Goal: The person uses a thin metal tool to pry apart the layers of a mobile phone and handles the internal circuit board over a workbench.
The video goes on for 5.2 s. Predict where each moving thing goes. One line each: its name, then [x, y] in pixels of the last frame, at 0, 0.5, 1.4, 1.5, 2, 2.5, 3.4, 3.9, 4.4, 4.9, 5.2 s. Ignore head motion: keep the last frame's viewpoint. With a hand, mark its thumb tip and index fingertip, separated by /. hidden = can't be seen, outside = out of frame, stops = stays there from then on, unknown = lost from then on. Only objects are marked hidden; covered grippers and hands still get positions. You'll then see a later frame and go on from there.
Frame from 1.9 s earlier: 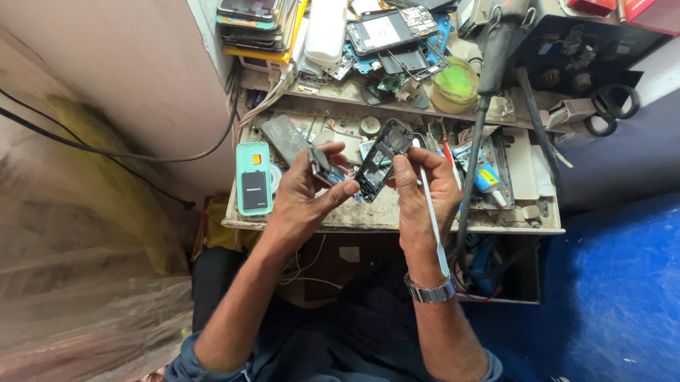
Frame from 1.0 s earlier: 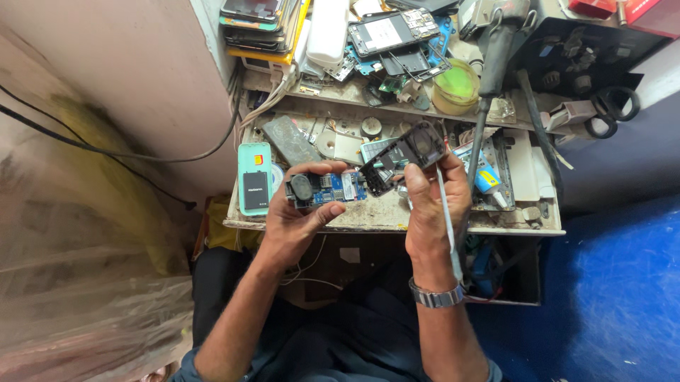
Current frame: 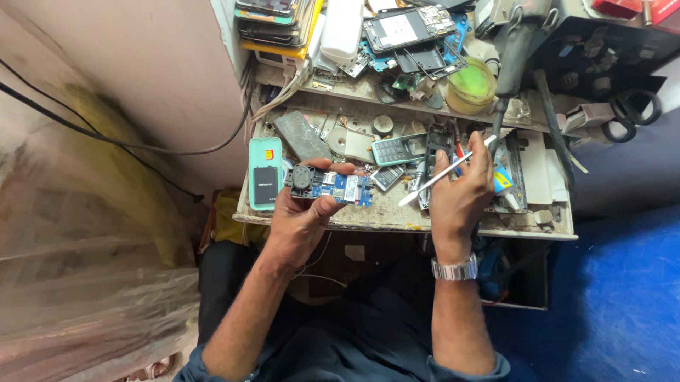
thin metal pry tool: [447, 171] [436, 236] [416, 220] [411, 220] [412, 220] [412, 216] [441, 211] [468, 163] [465, 155] stops
blue phone circuit board: [330, 186] [340, 191] [355, 191] [356, 192] [362, 193] [366, 199] [361, 203] stops
white keypad membrane sheet: hidden hidden [364, 174] [364, 175] [367, 177] [373, 183] [368, 187] stops
left hand: [329, 201]/[329, 162] [356, 212]/[336, 164] [342, 176]/[371, 183] [346, 179]/[373, 182] [357, 188]/[382, 182] [361, 192]/[383, 189] [355, 194]/[366, 170] [365, 194]/[369, 173] [367, 198]/[370, 174] stops
right hand: [440, 151]/[477, 131] [385, 197]/[375, 200] [389, 178]/[397, 164] [386, 176]/[393, 159] [383, 174]/[390, 169] [390, 171]/[396, 160] [415, 166]/[412, 140] [411, 169]/[407, 166] stops

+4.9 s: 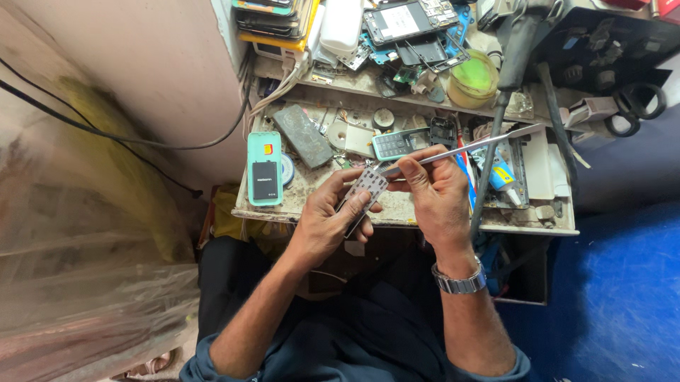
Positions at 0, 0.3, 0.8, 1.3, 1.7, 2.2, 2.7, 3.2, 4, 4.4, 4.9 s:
thin metal pry tool: [462, 150] [463, 150] [454, 143] [488, 156] [465, 174] [467, 169] [466, 167] [460, 161] [445, 168] [412, 170] [408, 176]
right hand: [406, 161]/[403, 161] [405, 162]/[403, 161] [402, 166]/[398, 167] [423, 162]/[416, 164] [394, 173]/[397, 170] [403, 170]/[403, 168] [403, 170]/[404, 168] [404, 167]/[402, 168] [411, 166]/[404, 170] [389, 178]/[384, 172] [374, 180]/[378, 179]

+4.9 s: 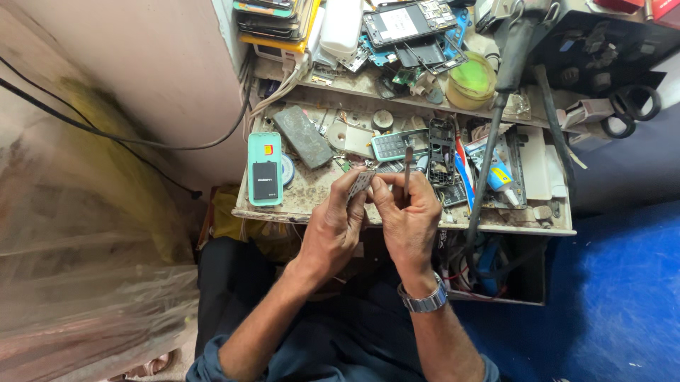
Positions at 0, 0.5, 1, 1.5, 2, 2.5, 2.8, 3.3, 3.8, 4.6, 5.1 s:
thin metal pry tool: [407, 175] [403, 172] [397, 184] [384, 194] [377, 208] [388, 211] [390, 211] [376, 209] [371, 236] [376, 226] [375, 229]
white keypad membrane sheet: [359, 184] [368, 185] [357, 183] [362, 186] [367, 187] [360, 182] [359, 185] [361, 184] [359, 189] [374, 190] [369, 196]
left hand: [366, 198]/[360, 168] [369, 202]/[365, 170] [361, 196]/[358, 166] [366, 201]/[362, 171] [367, 204]/[365, 170] [365, 197]/[362, 168] [365, 198]/[361, 166] [365, 197]/[360, 173] [361, 192]/[364, 172] [356, 190]/[379, 191] [346, 184]/[369, 191]
right hand: [373, 180]/[377, 179] [382, 183]/[391, 188] [372, 181]/[379, 175] [375, 184]/[385, 183] [378, 183]/[389, 189] [370, 188]/[379, 177] [371, 184]/[380, 179] [374, 181]/[382, 182] [372, 195]/[380, 194] [374, 191]/[383, 188] [369, 198]/[377, 194]

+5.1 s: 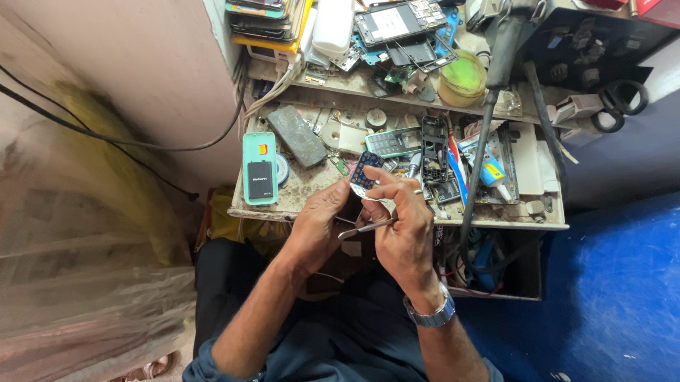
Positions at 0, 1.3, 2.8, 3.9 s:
thin metal pry tool: [370, 227] [347, 216] [407, 162] [393, 162]
left hand: [341, 183]/[364, 190] [337, 179]/[364, 174] [335, 204]/[332, 195] [336, 213]/[328, 211]
right hand: [363, 196]/[371, 192] [354, 204]/[363, 196] [367, 194]/[367, 179] [387, 180]/[395, 159]

